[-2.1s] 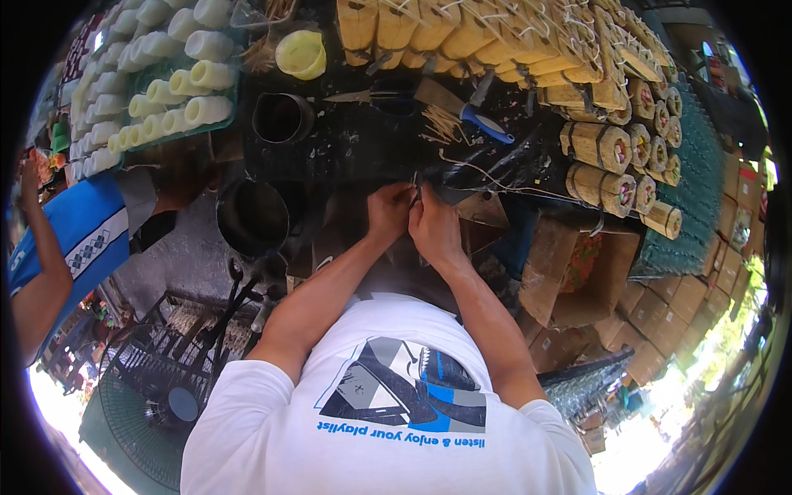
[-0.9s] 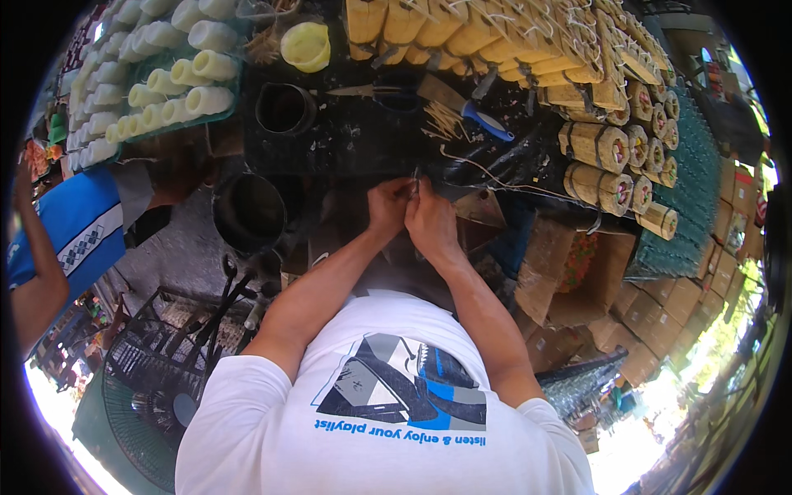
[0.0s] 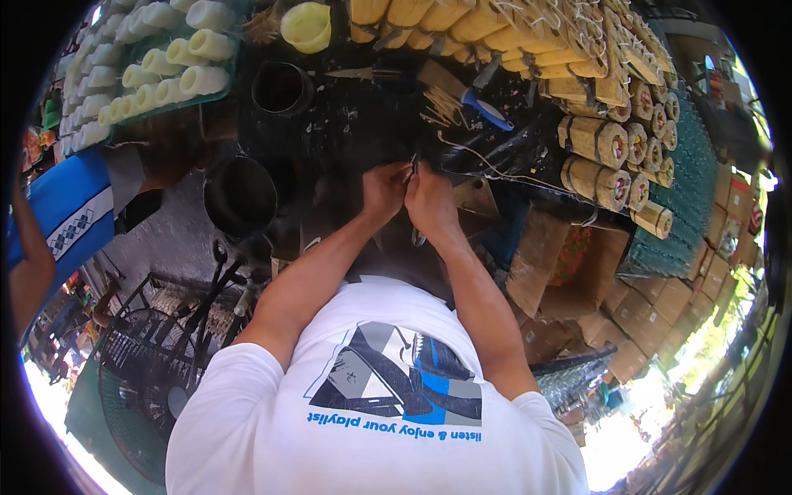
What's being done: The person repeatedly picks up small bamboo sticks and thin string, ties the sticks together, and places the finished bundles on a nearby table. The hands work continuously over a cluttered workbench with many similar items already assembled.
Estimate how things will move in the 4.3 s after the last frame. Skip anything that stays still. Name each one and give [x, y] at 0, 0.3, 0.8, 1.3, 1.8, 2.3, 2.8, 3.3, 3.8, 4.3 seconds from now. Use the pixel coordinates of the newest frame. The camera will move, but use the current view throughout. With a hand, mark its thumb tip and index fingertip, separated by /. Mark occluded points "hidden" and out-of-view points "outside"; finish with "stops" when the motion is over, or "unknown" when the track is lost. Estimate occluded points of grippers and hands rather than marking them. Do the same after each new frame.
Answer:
metal utility knife: [415, 170] [414, 171] [414, 171] [412, 170] [441, 174] [444, 181] [455, 188] [460, 171] [451, 167] [427, 167]
small bamboo stick: [408, 172] [410, 171] [411, 168] [409, 173] [370, 130] hidden hidden hidden hidden hidden
small bamboo stick: hidden hidden hidden hidden hidden hidden hidden [433, 119] [417, 164] [398, 177]
left hand: [410, 173]/[406, 165] [410, 169]/[408, 162] [408, 168]/[407, 162] [408, 167]/[407, 165] [367, 147]/[366, 142] [319, 50]/[328, 36] [422, 115]/[430, 109] [411, 124]/[420, 116] [407, 171]/[408, 164] [401, 177]/[401, 175]
right hand: [415, 176]/[417, 173] [417, 179]/[420, 181] [414, 181]/[418, 178] [411, 180]/[415, 175] [435, 178]/[439, 164] [437, 178]/[435, 169] [445, 185]/[445, 180] [441, 166]/[445, 158] [432, 157]/[438, 148] [421, 171]/[425, 172]

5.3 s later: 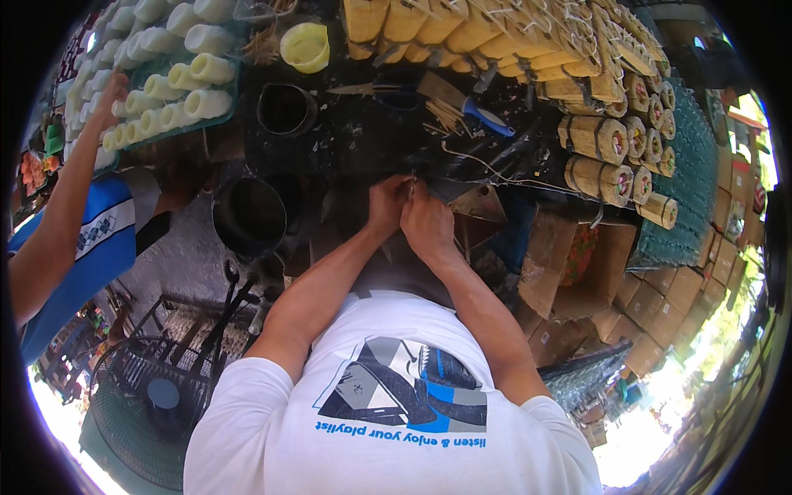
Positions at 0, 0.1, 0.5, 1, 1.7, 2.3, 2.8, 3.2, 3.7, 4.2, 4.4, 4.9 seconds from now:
metal utility knife: [413, 183] [414, 183] [414, 184] [415, 184] [414, 184] [414, 182] [442, 190] [454, 194] [477, 189] [451, 207] [431, 224] [419, 188]
small bamboo stick: [407, 182] [408, 182] [408, 183] [409, 183] [409, 184] [410, 186] [272, 53] hidden hidden hidden hidden hidden
small bamboo stick: hidden hidden hidden hidden hidden hidden hidden hidden [440, 164] [433, 179] [427, 178] [413, 184]
left hand: [409, 187]/[412, 178] [410, 186]/[412, 178] [410, 186]/[412, 179] [413, 187]/[413, 178] [413, 188]/[410, 178] [411, 185]/[412, 178] [268, 65]/[266, 59] [383, 112]/[392, 102] [422, 165]/[425, 162] [429, 190]/[431, 177] [427, 185]/[430, 178] [412, 189]/[413, 189]
right hand: [411, 199]/[417, 187] [411, 199]/[418, 187] [411, 199]/[416, 186] [409, 198]/[417, 187] [413, 191]/[416, 189] [415, 195]/[420, 188] [435, 186]/[431, 183] [446, 188]/[444, 176] [454, 178]/[461, 174] [449, 174]/[458, 174] [434, 183]/[440, 185] [423, 200]/[426, 195]

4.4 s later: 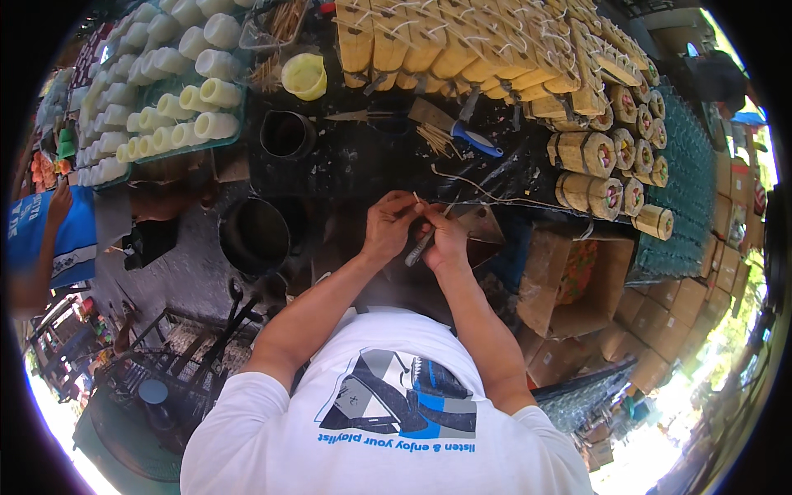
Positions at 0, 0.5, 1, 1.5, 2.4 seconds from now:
metal utility knife: [423, 244] [413, 209] stops
small bamboo stick: [420, 199] [408, 206] stops
left hand: [419, 206]/[422, 199] [406, 211]/[408, 210] [407, 207]/[408, 205] stops
right hand: [427, 204]/[432, 206] [416, 220]/[419, 216] [413, 218]/[417, 218] stops

